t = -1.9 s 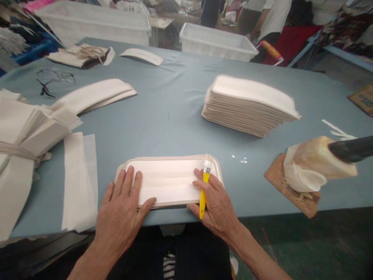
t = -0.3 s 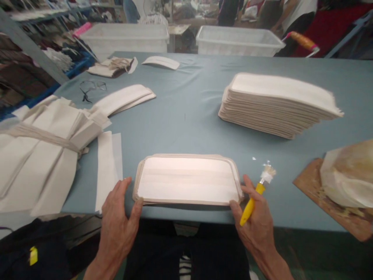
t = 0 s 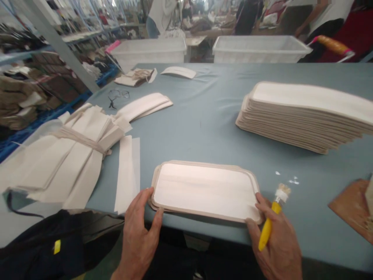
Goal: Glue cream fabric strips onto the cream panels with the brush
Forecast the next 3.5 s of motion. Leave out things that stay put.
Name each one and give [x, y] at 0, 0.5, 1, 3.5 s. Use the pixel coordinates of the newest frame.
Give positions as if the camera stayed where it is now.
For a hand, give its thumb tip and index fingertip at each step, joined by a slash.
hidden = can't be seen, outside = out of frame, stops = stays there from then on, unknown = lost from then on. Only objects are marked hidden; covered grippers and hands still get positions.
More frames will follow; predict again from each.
yellow-handled glue brush: [273, 215] [268, 214] [266, 214] [290, 213]
cream panel with beige border: [205, 191] [201, 190] [195, 197] [314, 90]
left hand: [158, 210]/[150, 192] [162, 159]/[167, 167] [142, 178]/[149, 176] [290, 88]/[286, 98]
right hand: [247, 220]/[254, 206] [246, 217]/[252, 203] [244, 217]/[247, 204] [270, 216]/[268, 208]

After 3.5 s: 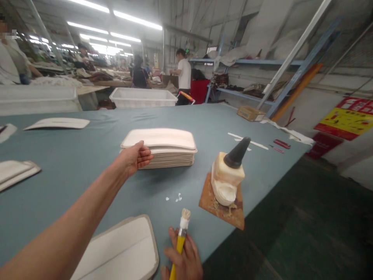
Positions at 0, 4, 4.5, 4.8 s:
yellow-handled glue brush: [181, 243] [184, 208] [144, 262] outside
cream panel with beige border: [111, 255] hidden outside outside
right hand: [167, 262]/[165, 254] [186, 203]/[187, 204] [150, 251]/[151, 252] [126, 265]/[126, 271]

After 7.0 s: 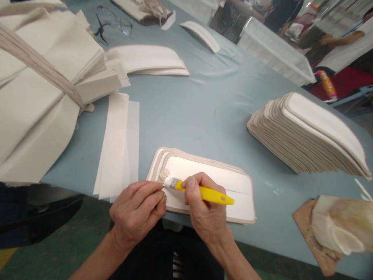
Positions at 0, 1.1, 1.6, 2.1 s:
yellow-handled glue brush: [195, 190] [259, 191] [289, 201] [308, 207]
right hand: [191, 177]/[186, 191] [258, 179]/[248, 191] [291, 190]/[279, 199] [293, 189]/[280, 201]

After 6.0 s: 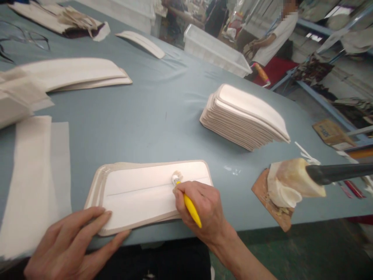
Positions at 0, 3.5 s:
yellow-handled glue brush: [186, 199] [217, 209]
right hand: [180, 189]/[176, 201] [211, 196]/[204, 203]

